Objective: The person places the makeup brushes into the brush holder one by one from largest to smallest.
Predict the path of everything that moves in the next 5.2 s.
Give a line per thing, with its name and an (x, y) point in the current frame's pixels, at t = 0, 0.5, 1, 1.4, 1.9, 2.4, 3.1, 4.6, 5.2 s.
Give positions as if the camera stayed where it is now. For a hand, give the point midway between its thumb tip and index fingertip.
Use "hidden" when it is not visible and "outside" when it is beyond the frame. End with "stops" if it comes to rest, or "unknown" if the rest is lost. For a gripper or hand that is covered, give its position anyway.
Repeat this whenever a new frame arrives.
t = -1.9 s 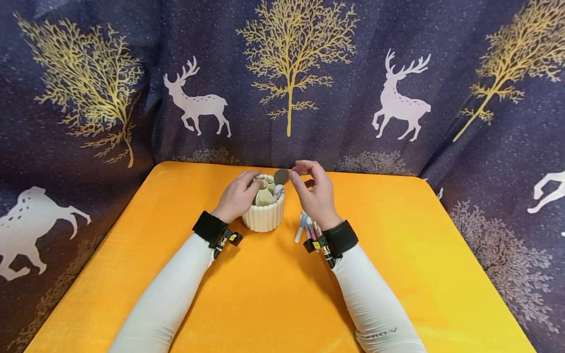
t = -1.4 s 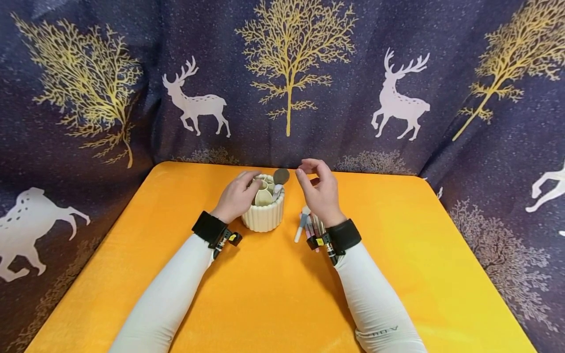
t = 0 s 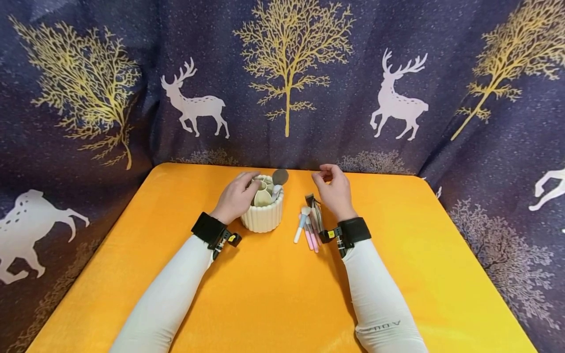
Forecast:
right hand: (316, 171) (319, 181) (320, 199) (323, 206) (321, 212) (320, 216) stops

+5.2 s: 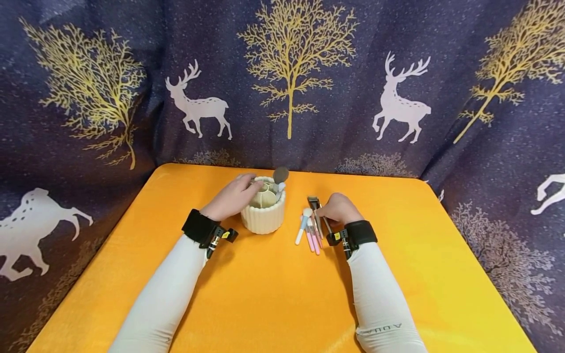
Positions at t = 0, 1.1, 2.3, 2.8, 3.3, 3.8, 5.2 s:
gold-handled makeup brush: (326, 222) (327, 221) (327, 221) (327, 216) (323, 197) (315, 185) (301, 176)
left hand: (258, 177) (262, 174) (271, 181) (266, 180) stops
right hand: (320, 218) (320, 218) (320, 218) (323, 211) (321, 189) (317, 177) (304, 173)

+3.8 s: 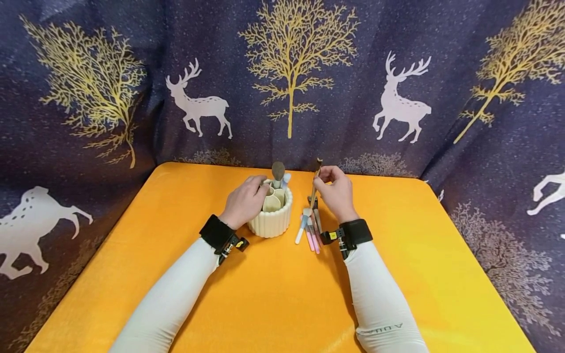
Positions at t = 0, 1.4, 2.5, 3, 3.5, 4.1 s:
gold-handled makeup brush: (315, 184) (301, 176) (281, 198) stops
right hand: (317, 176) (305, 173) (297, 174) (308, 173) (312, 180) (314, 191)

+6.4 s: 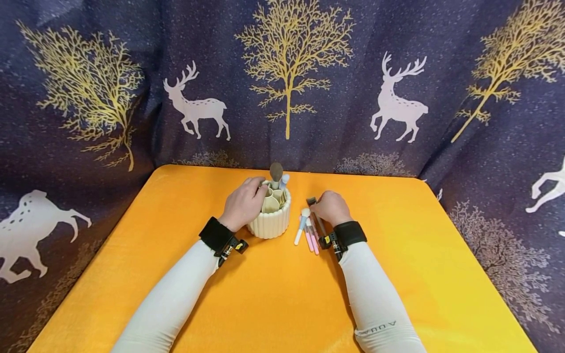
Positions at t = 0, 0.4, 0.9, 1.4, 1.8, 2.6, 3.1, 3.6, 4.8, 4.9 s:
flat makeup brush with gray handle: (319, 219) (321, 219) (323, 219) (323, 219) (323, 212) (322, 193) (316, 188) (310, 184) (305, 177) (304, 176)
right hand: (316, 212) (318, 211) (318, 213) (318, 213) (316, 205) (320, 184) (314, 177) (309, 176) (307, 169) (308, 168)

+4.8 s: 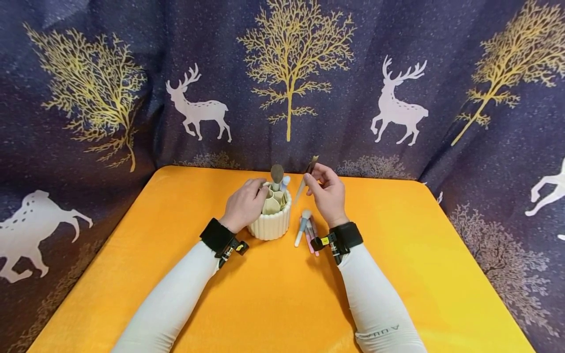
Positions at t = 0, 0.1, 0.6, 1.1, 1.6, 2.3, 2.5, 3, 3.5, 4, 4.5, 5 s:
flat makeup brush with gray handle: (305, 178) (305, 177) (304, 177) (301, 177) (292, 190) (279, 197) stops
right hand: (308, 171) (308, 170) (309, 167) (305, 169) (301, 170) (307, 168) (308, 169) (306, 179) (303, 194) (304, 209) (305, 220) (303, 228)

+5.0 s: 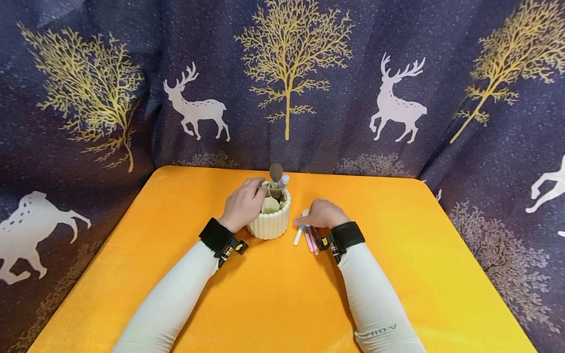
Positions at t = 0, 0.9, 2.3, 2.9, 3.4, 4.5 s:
small blue and white makeup brush: (301, 227) (308, 226) (309, 222) (310, 222) (311, 220) (307, 187)
right hand: (303, 227) (305, 224) (307, 221) (308, 219) (308, 218) (305, 185)

